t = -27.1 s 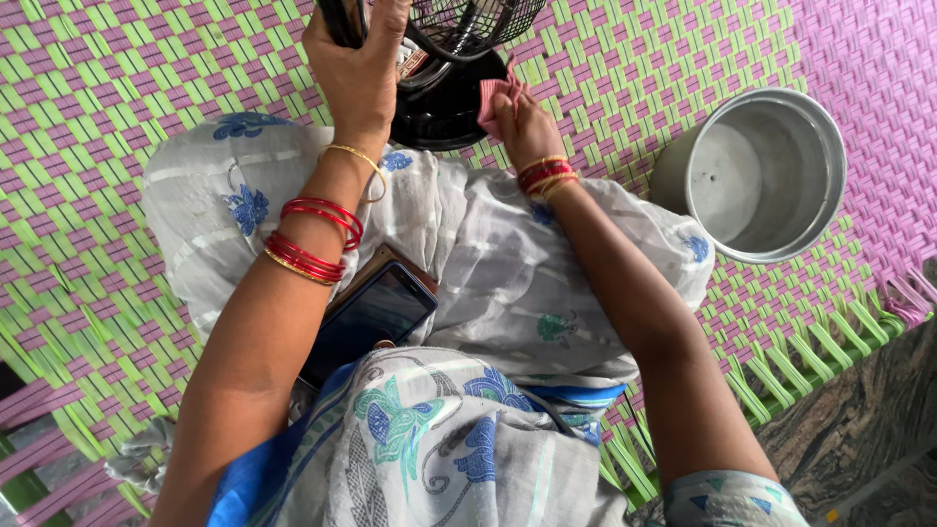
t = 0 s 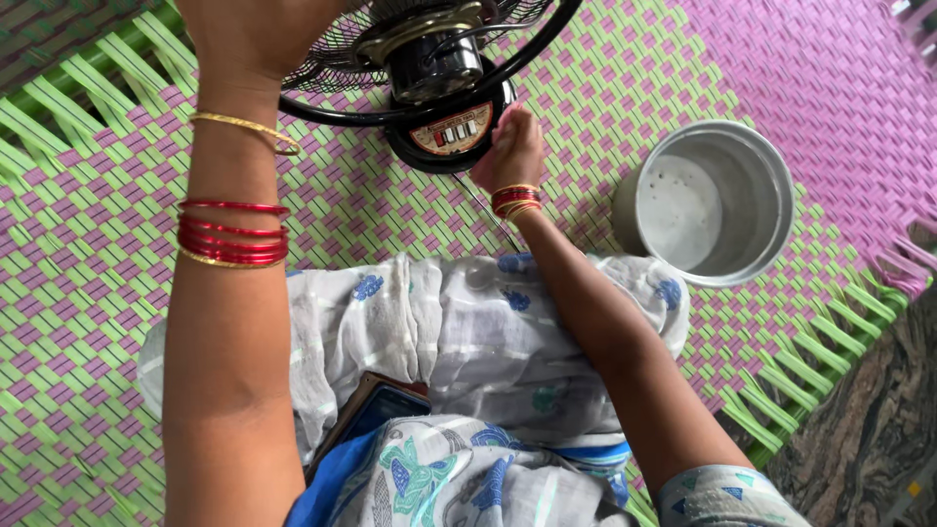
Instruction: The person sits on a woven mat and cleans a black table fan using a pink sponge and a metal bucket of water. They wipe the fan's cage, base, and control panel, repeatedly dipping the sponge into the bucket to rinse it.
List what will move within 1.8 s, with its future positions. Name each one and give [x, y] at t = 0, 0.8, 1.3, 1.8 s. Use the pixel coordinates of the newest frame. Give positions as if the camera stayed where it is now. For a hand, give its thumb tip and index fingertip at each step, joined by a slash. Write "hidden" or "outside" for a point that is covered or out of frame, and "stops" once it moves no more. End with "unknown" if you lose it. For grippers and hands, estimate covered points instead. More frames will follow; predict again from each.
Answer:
pink sponge cloth: [504, 129] [486, 210] [494, 220] [632, 96]
right hand: [512, 115]/[505, 116] [497, 188]/[497, 194] [508, 196]/[508, 191] [586, 146]/[607, 110]

